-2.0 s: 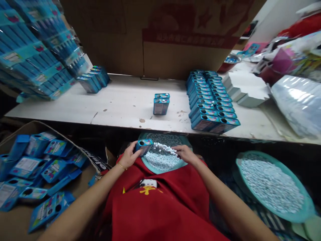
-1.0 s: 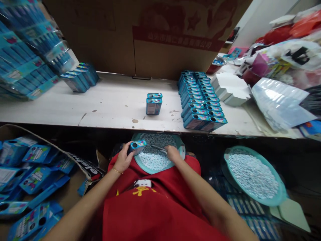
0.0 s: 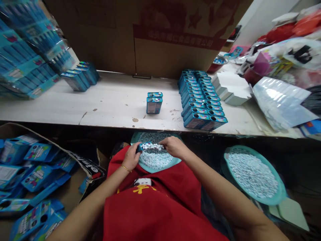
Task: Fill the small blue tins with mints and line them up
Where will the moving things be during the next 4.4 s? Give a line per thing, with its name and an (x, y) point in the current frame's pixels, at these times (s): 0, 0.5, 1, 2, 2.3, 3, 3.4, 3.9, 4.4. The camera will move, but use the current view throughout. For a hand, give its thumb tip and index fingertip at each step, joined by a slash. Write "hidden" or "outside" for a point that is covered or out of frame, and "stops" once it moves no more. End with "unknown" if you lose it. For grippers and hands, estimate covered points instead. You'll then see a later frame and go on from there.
metal scoop: (152, 147) (158, 146) (153, 155) (152, 147) (156, 146) (152, 157) (159, 148) (152, 147) (160, 155)
left hand: (140, 152)/(142, 143) (139, 151)/(141, 143) (136, 150)/(134, 142) (140, 152)/(143, 144) (138, 152)/(140, 143) (136, 150)/(135, 142) (136, 151)/(137, 143) (136, 153)/(139, 144) (131, 155)/(134, 145)
right hand: (167, 146)/(161, 148) (170, 146)/(165, 147) (162, 157)/(159, 158) (164, 145)/(159, 147) (168, 146)/(162, 146) (163, 160)/(158, 159) (170, 153)/(162, 150) (165, 146)/(161, 147) (170, 155)/(165, 155)

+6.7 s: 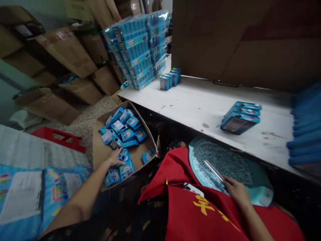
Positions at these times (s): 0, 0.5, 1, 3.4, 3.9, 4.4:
metal scoop: (215, 171) (220, 168) (221, 175) (235, 158) (231, 156) hidden
small blue tin: hidden hidden (125, 159) (197, 151) (194, 149) (200, 146)
right hand: (223, 180)/(219, 177) (232, 183)/(225, 174) (227, 192)/(220, 180) (247, 174)/(240, 169) (234, 169)/(230, 168) unknown

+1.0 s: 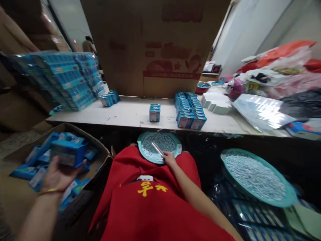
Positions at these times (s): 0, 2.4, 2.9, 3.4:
metal scoop: (158, 149) (162, 136) (163, 138) hidden
small blue tin: (69, 153) (140, 137) (139, 137) (140, 132)
left hand: (60, 157)/(67, 151) (136, 140)/(136, 137) (136, 141)/(137, 139) (138, 137)/(137, 136)
right hand: (163, 157)/(159, 153) (169, 142)/(166, 141) (166, 144)/(165, 146) unknown

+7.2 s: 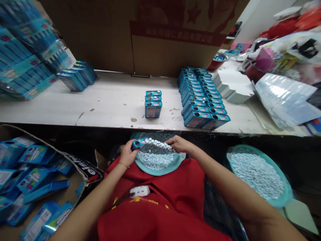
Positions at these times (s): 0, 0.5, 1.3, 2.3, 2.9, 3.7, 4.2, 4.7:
metal scoop: (159, 144) (149, 144) (151, 158) (155, 147) (159, 155) (155, 154) (153, 154) (152, 152)
small blue tin: (139, 144) (142, 146) (137, 144) (139, 148) (143, 125) (153, 115) stops
small blue tin: (39, 220) (39, 220) (39, 220) (39, 220) (39, 220) (39, 220) (39, 216) (69, 172)
left hand: (139, 148)/(137, 141) (142, 150)/(143, 142) (138, 148)/(135, 141) (139, 152)/(140, 145) (143, 131)/(141, 122) (42, 195)/(35, 188) (44, 224)/(40, 207) (60, 165)/(67, 156)
right hand: (171, 149)/(160, 147) (159, 141)/(155, 142) (165, 160)/(158, 161) (169, 146)/(163, 148) (158, 152)/(157, 152) unknown

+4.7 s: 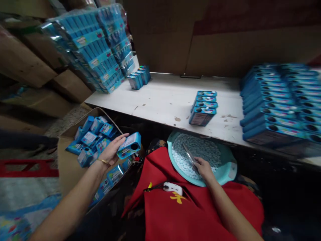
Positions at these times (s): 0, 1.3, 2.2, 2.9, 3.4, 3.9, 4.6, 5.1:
metal scoop: (190, 155) (189, 155) (196, 148) (187, 157) (199, 153) (195, 147) (189, 163) (200, 151)
small blue tin: (129, 145) (175, 140) (185, 147) (179, 140) (181, 142) (184, 147) (180, 142) (181, 144)
left hand: (126, 138)/(128, 134) (178, 141)/(173, 132) (184, 151)/(187, 143) (179, 145)/(176, 137) (181, 146)/(179, 138) (184, 150)/(186, 142) (179, 146)/(177, 138) (180, 147)/(181, 139)
right hand: (194, 162)/(191, 158) (198, 160)/(196, 159) (206, 148)/(202, 144) (197, 164)/(193, 163) (215, 163)/(203, 157) (203, 149)/(202, 146) (202, 168)/(193, 164) (221, 161)/(204, 153)

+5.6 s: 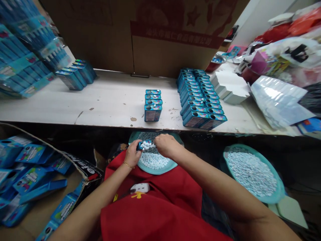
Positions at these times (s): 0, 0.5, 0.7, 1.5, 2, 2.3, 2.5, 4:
metal scoop: (149, 145) (163, 144) (157, 147) (157, 146) (151, 146) (152, 147) (152, 147) (160, 153)
small blue tin: (140, 146) (141, 145) (139, 146) (139, 146) (140, 147) (142, 148) (141, 147) (155, 117)
left hand: (141, 150)/(142, 141) (140, 148)/(138, 141) (138, 149)/(136, 142) (140, 149)/(139, 141) (140, 150)/(141, 142) (141, 151)/(142, 143) (141, 151)/(141, 142) (152, 121)/(158, 100)
right hand: (159, 145)/(157, 144) (173, 147)/(166, 144) (166, 151)/(162, 151) (168, 149)/(161, 147) (165, 147)/(161, 149) (161, 149)/(158, 149) (164, 148)/(160, 149) (165, 138)/(160, 138)

